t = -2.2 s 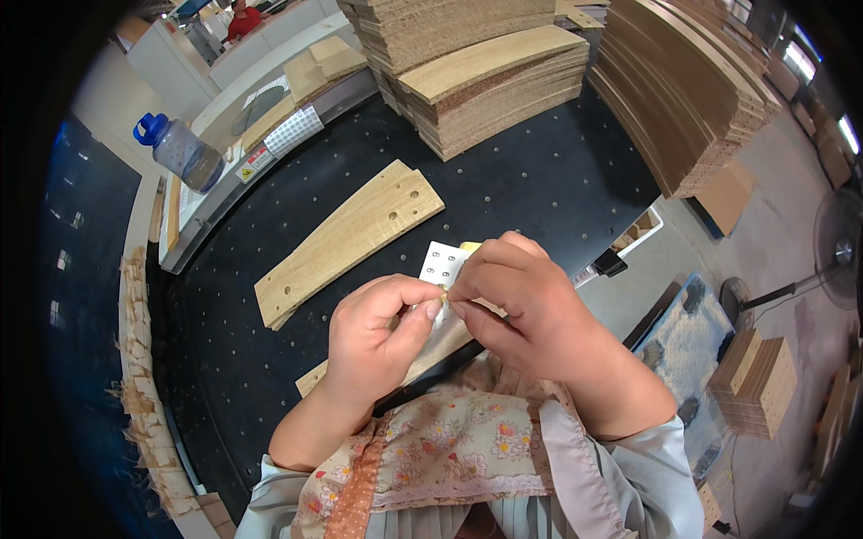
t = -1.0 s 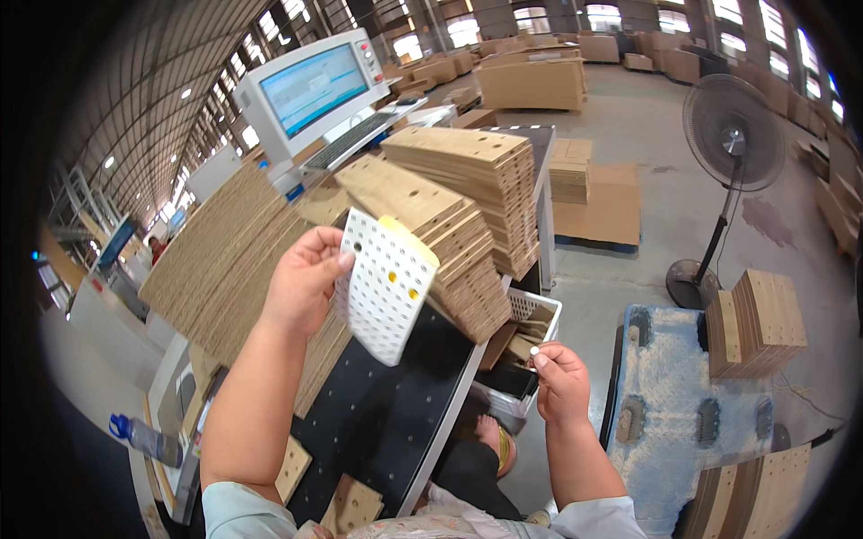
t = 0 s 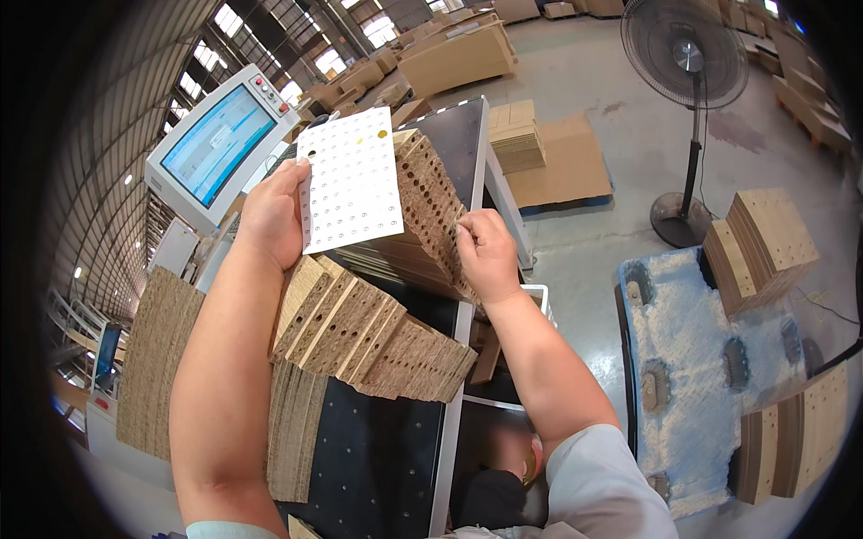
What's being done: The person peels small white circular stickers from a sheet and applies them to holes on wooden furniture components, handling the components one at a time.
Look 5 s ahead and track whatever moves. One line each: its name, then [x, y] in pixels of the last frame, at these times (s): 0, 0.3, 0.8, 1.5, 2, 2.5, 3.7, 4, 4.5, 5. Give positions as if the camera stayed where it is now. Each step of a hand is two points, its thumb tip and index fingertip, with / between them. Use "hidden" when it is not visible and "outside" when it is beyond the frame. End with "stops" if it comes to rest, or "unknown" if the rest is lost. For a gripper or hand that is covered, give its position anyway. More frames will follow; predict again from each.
white sticker sheet with yellow backing: [351, 182] [350, 183] [352, 184] [354, 186] [227, 210] outside outside outside outside outside
left hand: [303, 161]/[323, 157] [305, 163]/[324, 158] [307, 161]/[327, 157] [309, 160]/[329, 158] [180, 226]/[194, 209] [316, 536]/[324, 532] outside outside outside outside
right hand: [460, 229]/[463, 226] [457, 229]/[459, 225] [457, 239]/[455, 235] [464, 268]/[453, 223] [507, 393]/[514, 364] outside/[398, 522] outside outside outside outside

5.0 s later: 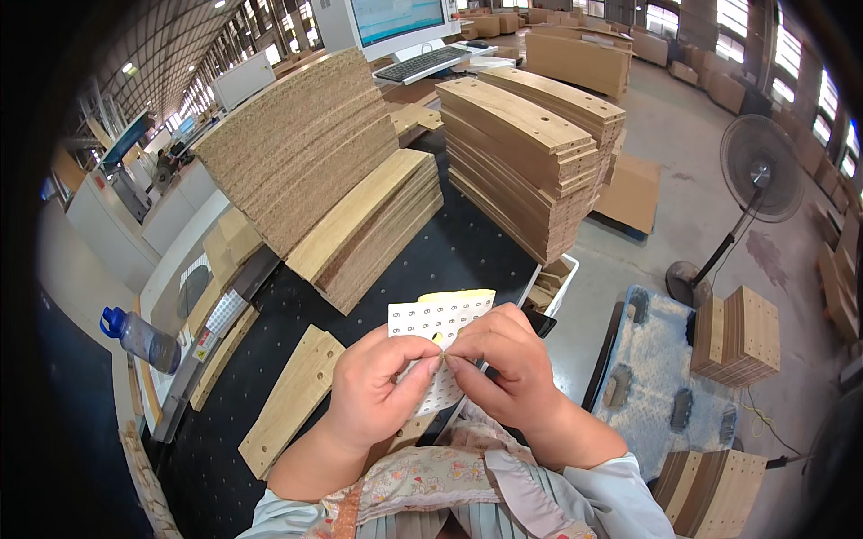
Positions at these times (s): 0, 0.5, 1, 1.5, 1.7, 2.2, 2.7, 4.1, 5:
left hand: [431, 363]/[433, 351] [429, 362]/[430, 356] [428, 365]/[427, 356] [431, 378]/[441, 356] [430, 382]/[444, 358] [431, 385]/[445, 358] [432, 381]/[447, 358] [425, 369]/[434, 350] [427, 368]/[436, 350]

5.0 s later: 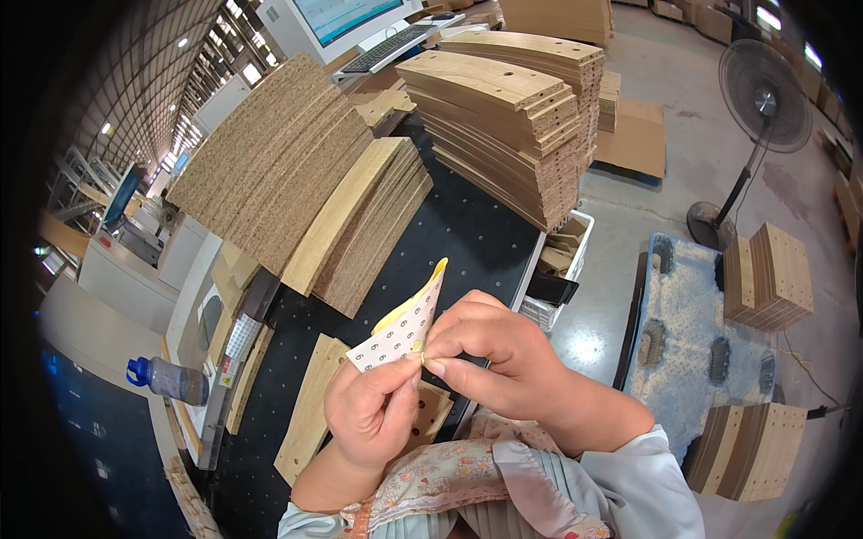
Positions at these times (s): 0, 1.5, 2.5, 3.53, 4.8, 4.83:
white sticker sheet with yellow backing: [403, 330] [404, 331] [425, 82] [559, 34] stops
small white round sticker: [419, 352] [421, 350] [564, 216] [587, 110] hidden hidden
left hand: [410, 375]/[412, 357] [413, 374]/[414, 357] [378, 78]/[381, 60] [553, 36]/[531, 28] [562, 35]/[532, 30] [562, 35]/[532, 30]
right hand: [440, 367]/[434, 360] [442, 366]/[435, 355] [566, 227]/[563, 223] [589, 115]/[591, 113] [584, 130]/[586, 109] [582, 131]/[585, 109]

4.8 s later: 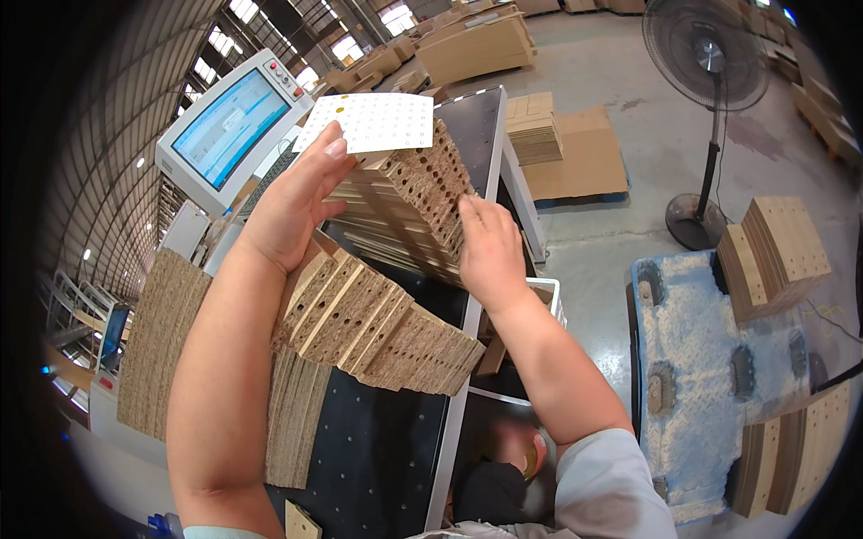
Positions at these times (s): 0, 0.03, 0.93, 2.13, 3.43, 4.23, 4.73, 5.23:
white sticker sheet with yellow backing: [368, 123] [370, 122] [276, 106] [401, 464] [433, 430] [387, 442] [385, 444] [379, 451]
curved wooden board with drilled holes: [249, 527] [249, 527] [249, 527] [249, 527] [268, 518] [300, 538] outside outside
plain curved wooden board: [257, 401] [257, 401] [257, 401] [257, 401] [257, 401] [257, 401] [257, 382] [267, 368]
left hand: [342, 141]/[341, 131] [343, 141]/[342, 131] [245, 128]/[259, 109] outside/[275, 534] [263, 524]/[263, 528] outside [278, 446]/[247, 411] [286, 436]/[253, 400]
right hand: [474, 233]/[468, 202] [472, 235]/[465, 202] [514, 339]/[520, 303] [437, 494]/[424, 481] [462, 463]/[451, 447] [411, 474]/[403, 461] [405, 482]/[397, 465] [398, 487]/[390, 472]

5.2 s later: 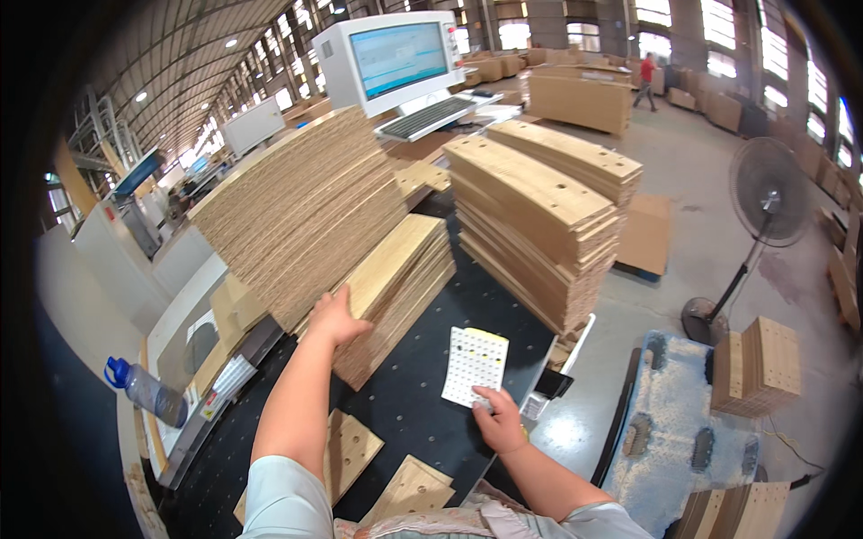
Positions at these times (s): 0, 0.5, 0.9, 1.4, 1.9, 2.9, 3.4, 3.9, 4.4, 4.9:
white sticker sheet with yellow backing: [475, 368] [499, 345] [416, 331] [414, 355] [412, 361] [406, 373] [512, 388] [488, 383] [500, 369] [486, 380]
plain curved wooden board: [387, 263] [345, 364] [317, 432] [322, 450] [300, 462] [217, 461] [196, 459] [217, 495] [205, 487] [194, 477]
plain curved wooden board: [392, 269] [356, 361] [338, 418] [385, 415] [418, 404] [280, 450] [212, 456] [233, 499] [226, 494] [207, 482]
left hand: [369, 332]/[343, 287] [353, 441]/[331, 389] [376, 511]/[378, 457] [357, 519]/[386, 463] [318, 509]/[365, 450] outside/[341, 472] [239, 528]/[196, 489] outside/[213, 509] [226, 488]/[222, 478] [208, 477]/[206, 480]
right hand: [476, 406]/[476, 390] [465, 394]/[483, 359] [346, 444]/[399, 343] [400, 438]/[405, 351] [452, 409]/[410, 367] [426, 417]/[438, 355] [525, 395]/[527, 369] [498, 399]/[502, 374] [502, 404]/[507, 378] [484, 416]/[485, 394]

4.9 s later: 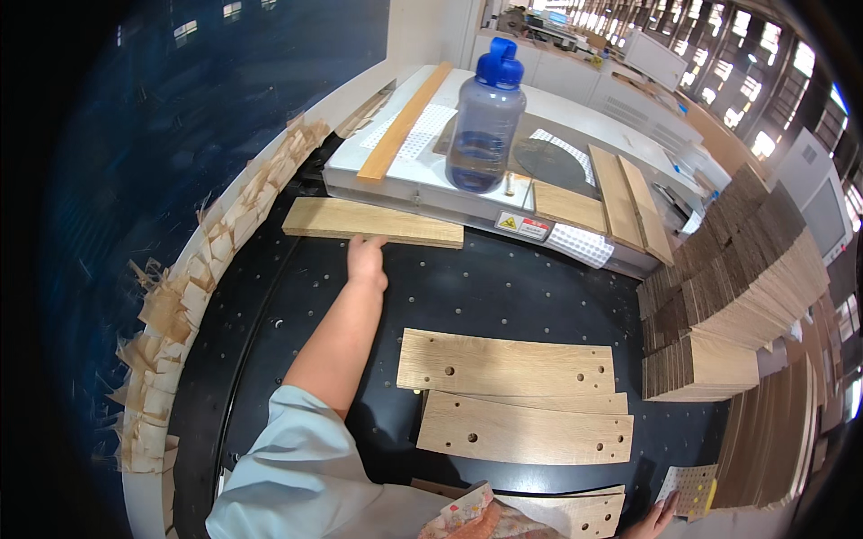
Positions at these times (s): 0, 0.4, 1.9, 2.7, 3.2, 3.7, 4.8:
white sticker sheet with yellow backing: [688, 490] [683, 494] [669, 486] [658, 496] [686, 521] [670, 527] [671, 512]
plain curved wooden board: [374, 220] [371, 215] [378, 214] [436, 332] stops
left hand: [386, 236]/[370, 229] [393, 215]/[363, 219] [379, 218]/[371, 208] [655, 530]/[694, 515] outside/[690, 508] [660, 526]/[671, 519] [630, 532]/[660, 528]
right hand: [661, 504]/[671, 492] [646, 506]/[661, 495] [640, 500]/[659, 489] [626, 533]/[634, 523] outside outside [667, 537]/[667, 537]

